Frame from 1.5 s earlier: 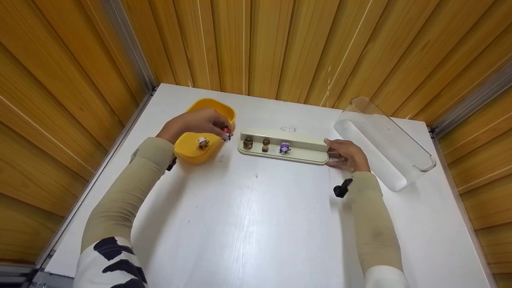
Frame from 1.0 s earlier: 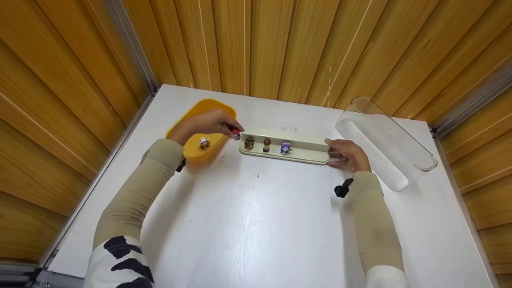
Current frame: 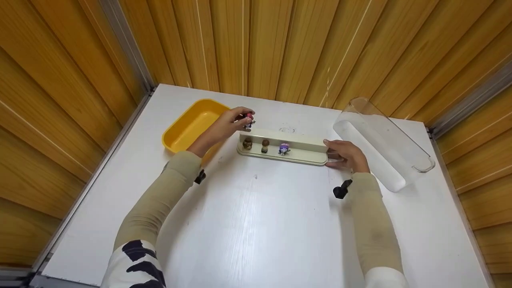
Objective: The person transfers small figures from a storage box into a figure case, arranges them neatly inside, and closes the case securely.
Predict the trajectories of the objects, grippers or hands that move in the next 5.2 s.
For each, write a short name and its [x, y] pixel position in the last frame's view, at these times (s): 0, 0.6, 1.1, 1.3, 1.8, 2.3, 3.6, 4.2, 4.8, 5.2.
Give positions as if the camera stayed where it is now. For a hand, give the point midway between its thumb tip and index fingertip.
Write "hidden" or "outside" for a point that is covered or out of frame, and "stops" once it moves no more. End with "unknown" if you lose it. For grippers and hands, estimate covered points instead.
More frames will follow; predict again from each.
red and black figurine: [249, 119] [259, 126] [269, 137] [276, 141] [296, 154] [306, 156] [309, 152] stops
left hand: [257, 120] [266, 129] [278, 140] [283, 144] [303, 159] [314, 161] [315, 156] stops

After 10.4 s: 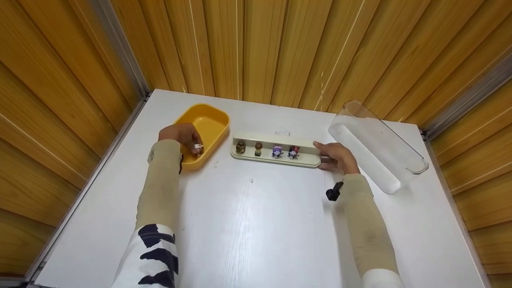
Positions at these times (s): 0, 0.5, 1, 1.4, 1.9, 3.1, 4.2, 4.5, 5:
white figurine: [198, 149] [199, 149] [194, 141] [204, 139] [223, 136] [242, 144] [257, 140] [265, 139] [275, 138]
left hand: [204, 151] [204, 153] [200, 146] [209, 143] [228, 141] [246, 148] [261, 140] [269, 139] [280, 138]

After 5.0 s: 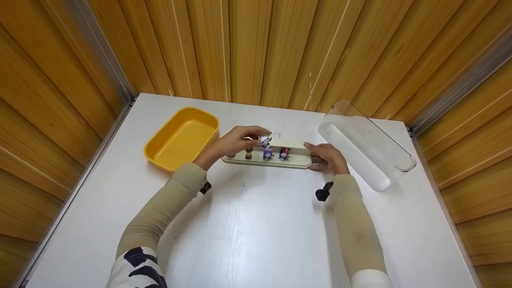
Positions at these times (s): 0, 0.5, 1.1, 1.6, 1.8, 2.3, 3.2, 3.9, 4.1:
white figurine: [265, 142] [276, 145] [292, 152] [303, 154] [303, 155] stops
left hand: [271, 141] [281, 145] [295, 151] [304, 154] [307, 153] [309, 155] [311, 152] [305, 151] [299, 151]

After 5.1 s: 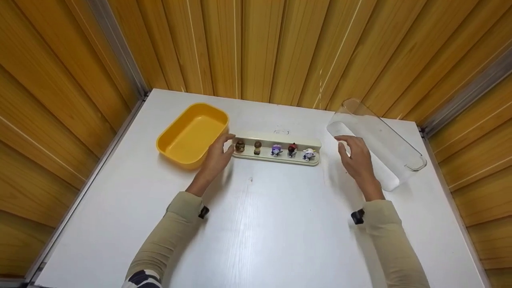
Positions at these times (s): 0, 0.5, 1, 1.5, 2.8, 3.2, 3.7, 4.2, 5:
clear plastic case cover: [377, 143] [377, 143] [377, 143] [376, 144] [364, 141] [332, 121] [316, 113] [303, 109] [288, 118]
left hand: [239, 142] [234, 136] [238, 132] [243, 134] stops
right hand: [342, 142] [369, 132] [380, 132] [379, 138] [372, 136] [357, 126] [343, 125] [330, 120] [314, 125]

